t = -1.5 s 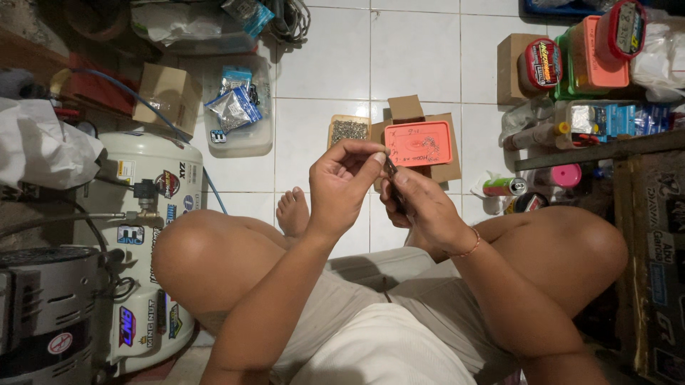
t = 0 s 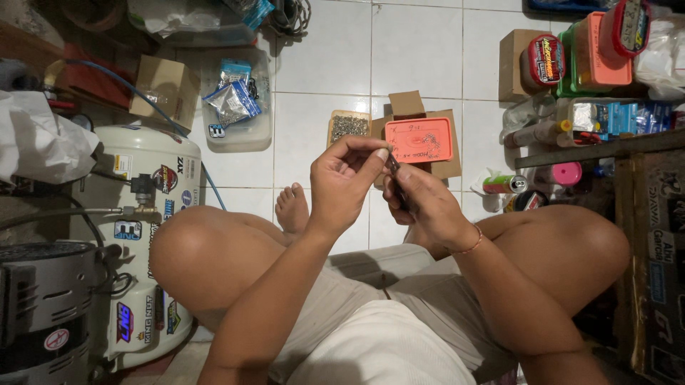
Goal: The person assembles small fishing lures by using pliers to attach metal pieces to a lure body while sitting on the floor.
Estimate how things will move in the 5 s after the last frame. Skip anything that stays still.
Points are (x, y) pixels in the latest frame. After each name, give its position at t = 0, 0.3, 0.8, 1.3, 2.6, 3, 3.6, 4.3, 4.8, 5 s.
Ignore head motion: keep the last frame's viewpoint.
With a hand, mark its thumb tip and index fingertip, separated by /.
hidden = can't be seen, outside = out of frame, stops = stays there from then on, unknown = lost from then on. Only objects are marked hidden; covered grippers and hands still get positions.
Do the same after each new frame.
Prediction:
small dark-handled pliers: (397, 178) (401, 178) (402, 177) (400, 177) (400, 177) (401, 177) (401, 176) (403, 176) (438, 162) (454, 101)
tiny metal lure piece: (389, 148) (391, 148) (392, 148) (392, 148) (391, 148) (390, 148) (389, 148) (390, 149) (367, 132) (336, 118)
left hand: (384, 153)/(384, 143) (387, 152)/(387, 142) (388, 152)/(387, 141) (392, 155)/(392, 143) (388, 154)/(388, 143) (386, 152)/(385, 142) (387, 153)/(386, 142) (387, 154)/(387, 143) (369, 137)/(362, 117) (335, 122)/(330, 105)
right hand: (403, 169)/(385, 188) (407, 168)/(391, 193) (413, 165)/(391, 197) (409, 163)/(386, 190) (411, 169)/(390, 197) (410, 167)/(391, 197) (414, 169)/(394, 196) (414, 171)/(393, 197) (438, 137)/(428, 167) (424, 103)/(434, 106)

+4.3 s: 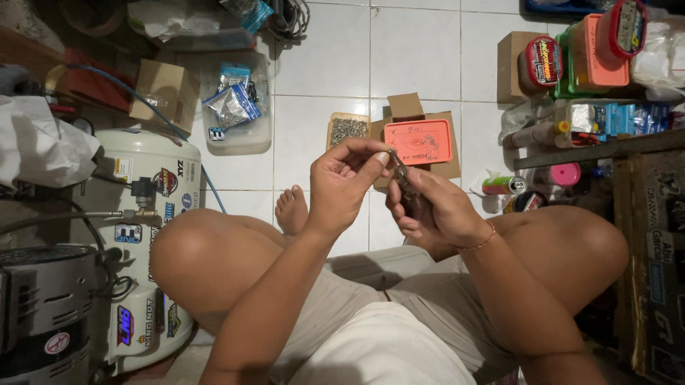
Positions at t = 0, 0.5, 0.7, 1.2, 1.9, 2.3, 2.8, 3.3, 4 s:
small dark-handled pliers: (402, 179) (437, 164) (452, 103) (420, 146) (399, 150) (406, 91) (421, 149) hidden hidden
tiny metal lure piece: (390, 152) (366, 135) (336, 121) (345, 126) (356, 126) (362, 125) (381, 139) stops
left hand: (387, 156)/(387, 146) (369, 140)/(361, 120) (335, 125)/(330, 108) (344, 130)/(342, 116) (355, 130)/(354, 117) (363, 132)/(348, 116) (375, 142)/(370, 137) (379, 144)/(375, 133) (376, 146)/(368, 136)
right hand: (414, 173)/(393, 199) (437, 140)/(427, 170) (423, 106)/(433, 109) (406, 150)/(415, 151) (394, 153)/(396, 151) (381, 94)/(382, 96) (387, 150)/(391, 149) (403, 168)/(389, 138) (395, 165)/(381, 133)

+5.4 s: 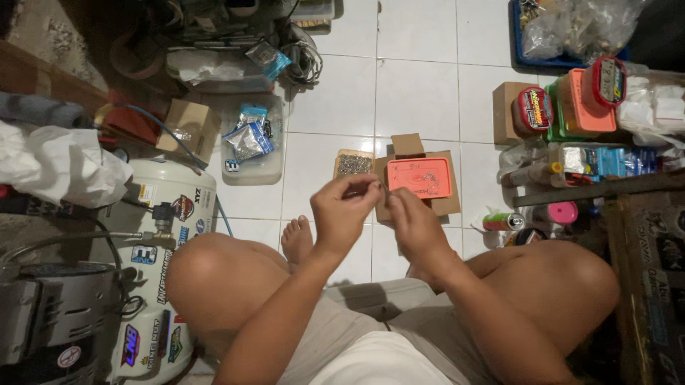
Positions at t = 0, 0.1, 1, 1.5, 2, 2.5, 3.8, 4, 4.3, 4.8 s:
small dark-handled pliers: hidden hidden (393, 207) (408, 200) (427, 184) (455, 170) (425, 180) (424, 183) (417, 190) (415, 188)
tiny metal lure piece: (379, 184) (379, 183) (377, 179) (375, 178) (371, 175) (368, 170) (373, 163) (370, 165) (369, 169) (364, 170)
left hand: (376, 185)/(374, 178) (375, 188)/(374, 180) (375, 183)/(370, 174) (371, 183)/(374, 177) (369, 179)/(368, 173) (367, 179)/(364, 166) (372, 174)/(372, 162) (370, 175)/(369, 165) (369, 174)/(368, 166) (364, 176)/(364, 168)
right hand: (393, 195)/(388, 207) (386, 201)/(388, 209) (399, 192)/(384, 213) (392, 195)/(392, 193) (415, 181)/(412, 185) (443, 167)/(439, 171) (422, 183)/(424, 176) (423, 186)/(423, 179) (417, 193)/(418, 189) (416, 189)/(417, 193)

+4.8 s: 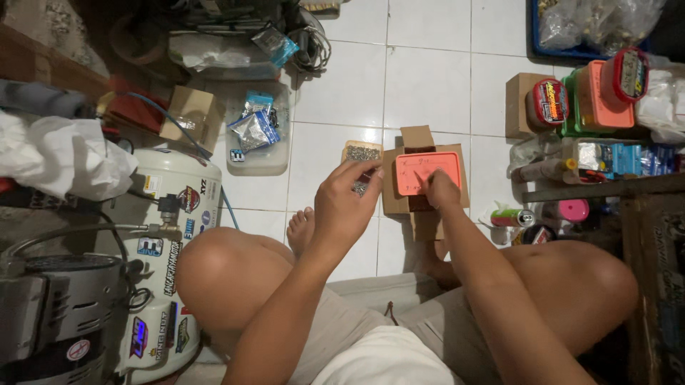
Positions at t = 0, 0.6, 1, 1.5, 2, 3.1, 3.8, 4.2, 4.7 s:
small dark-handled pliers: (425, 182) (420, 167) (430, 196) (413, 210) (417, 212) (426, 179) (422, 198) (423, 192) hidden
tiny metal lure piece: (381, 166) (393, 169) (403, 181) (401, 175) (401, 179) (368, 159) stops
orange plastic lid with handwriting: (428, 173) (428, 173) (428, 173) (428, 173) (428, 173) (428, 173) (428, 173) (430, 162) (435, 147)
left hand: (381, 173)/(380, 164) (388, 173)/(391, 161) (399, 182)/(400, 173) (397, 179)/(394, 170) (396, 183)/(396, 173) (367, 166)/(367, 154) stops
right hand: (425, 183)/(426, 186) (399, 181)/(398, 164) (437, 178)/(415, 190) (417, 198)/(397, 217) (423, 195)/(407, 227) (415, 182)/(419, 192) (419, 203)/(424, 201) (421, 199)/(425, 188) (426, 199)/(428, 201)

